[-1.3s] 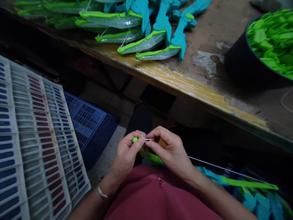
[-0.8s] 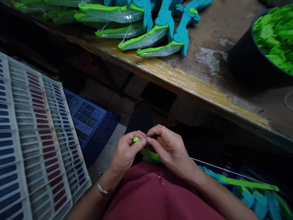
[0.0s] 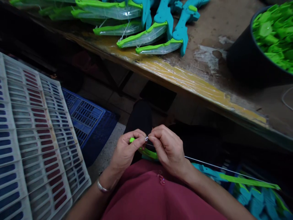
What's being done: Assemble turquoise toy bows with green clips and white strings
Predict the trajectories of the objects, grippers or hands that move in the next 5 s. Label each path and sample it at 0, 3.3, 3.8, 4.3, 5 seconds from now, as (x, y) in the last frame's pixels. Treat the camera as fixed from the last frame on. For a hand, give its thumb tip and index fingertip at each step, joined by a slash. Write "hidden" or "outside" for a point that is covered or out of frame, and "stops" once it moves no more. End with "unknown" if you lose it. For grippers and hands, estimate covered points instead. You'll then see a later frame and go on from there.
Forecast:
turquoise toy bow with green limbs: hidden hidden hidden (132, 38) (166, 101)
right hand: (152, 137)/(150, 143) (149, 151)/(144, 152) (194, 121)/(195, 125) (279, 50)/(270, 59) (234, 102)/(223, 97)

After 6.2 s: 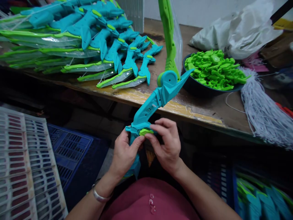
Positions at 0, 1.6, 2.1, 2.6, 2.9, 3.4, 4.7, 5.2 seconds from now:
turquoise toy bow with green limbs: (138, 128) hidden hidden (121, 138) (129, 140) (127, 142) (128, 152) (126, 150)
green plastic clip: hidden hidden hidden (224, 70) (138, 136) (132, 146) (131, 159) (129, 156)
right hand: (149, 132)/(152, 124) (205, 80)/(206, 79) (207, 80)/(209, 76) (217, 74)/(217, 74) (142, 135)/(141, 135) (138, 143)/(135, 145) (131, 169)/(136, 148) (130, 164)/(136, 146)

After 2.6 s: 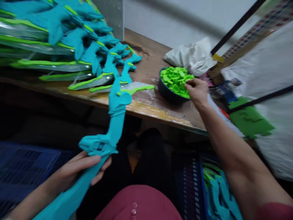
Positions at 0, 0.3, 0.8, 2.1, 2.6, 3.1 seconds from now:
turquoise toy bow with green limbs: (100, 145) (110, 147) (108, 148) (109, 159) (107, 157) (112, 153)
green plastic clip: (188, 82) (120, 140) (114, 151) (113, 165) (110, 162) (111, 158)
left hand: (102, 152)/(107, 159) (115, 154)/(114, 151) (117, 156)/(117, 151) (116, 165)/(117, 167) (114, 162)/(117, 164) (114, 159)/(120, 155)
right hand: (184, 85)/(183, 85) (124, 139)/(123, 139) (119, 148)/(117, 150) (112, 176)/(118, 154) (111, 171)/(118, 151) (111, 168)/(121, 149)

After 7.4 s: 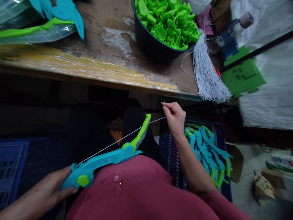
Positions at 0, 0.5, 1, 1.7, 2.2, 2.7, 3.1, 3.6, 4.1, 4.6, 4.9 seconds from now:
turquoise toy bow with green limbs: hidden (84, 179) (84, 179) (86, 178) (106, 159) (118, 149) (91, 186) (105, 183) (105, 173) (101, 174) (117, 169)
green plastic clip: hidden (84, 185) (85, 186) (87, 183) (107, 165) hidden hidden hidden hidden hidden hidden
white bow string: (121, 139) (116, 142) (116, 143) (115, 139) (129, 142) (102, 143) (78, 144) (75, 148) outside outside (97, 179)
right hand: (164, 106)/(163, 104) (155, 115)/(150, 117) (153, 115)/(150, 118) (150, 116)/(148, 113) (146, 116)/(142, 119) (75, 141)/(77, 144) (77, 143)/(86, 144) (76, 146)/(77, 149) (8, 213)/outside outside outside

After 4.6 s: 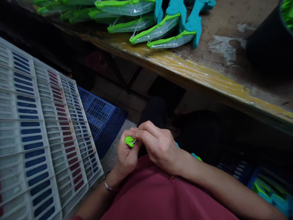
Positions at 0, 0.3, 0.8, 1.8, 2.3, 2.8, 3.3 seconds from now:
turquoise toy bow with green limbs: (192, 157) (204, 163) (211, 162) (213, 153) (209, 154) (207, 154) (205, 153)
white bow string: (134, 141) (205, 159) (229, 151) (227, 144) (226, 146) (225, 145) (223, 143)
left hand: (141, 139)/(140, 139) (141, 138)/(141, 130) (143, 129)/(135, 115) unknown
right hand: (142, 138)/(132, 138) (139, 139)/(132, 136) (156, 120)/(152, 124) (143, 124)/(150, 126) (149, 125)/(150, 130) (151, 123)/(153, 126) (153, 127)/(149, 130)

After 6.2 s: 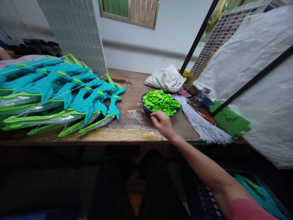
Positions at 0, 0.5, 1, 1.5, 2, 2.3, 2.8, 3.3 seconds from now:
turquoise toy bow with green limbs: hidden hidden hidden (84, 134) (93, 158) (98, 164) (106, 170) (109, 167)
green plastic clip: hidden hidden hidden (159, 108) (114, 169) (105, 178) (108, 178) (109, 175)
right hand: (152, 117)/(150, 118) (159, 103)/(161, 104) (166, 101)/(169, 104) (158, 107)/(160, 105) (115, 172)/(113, 164) (113, 173)/(101, 174) (115, 172)/(112, 177) (117, 172)/(112, 177)

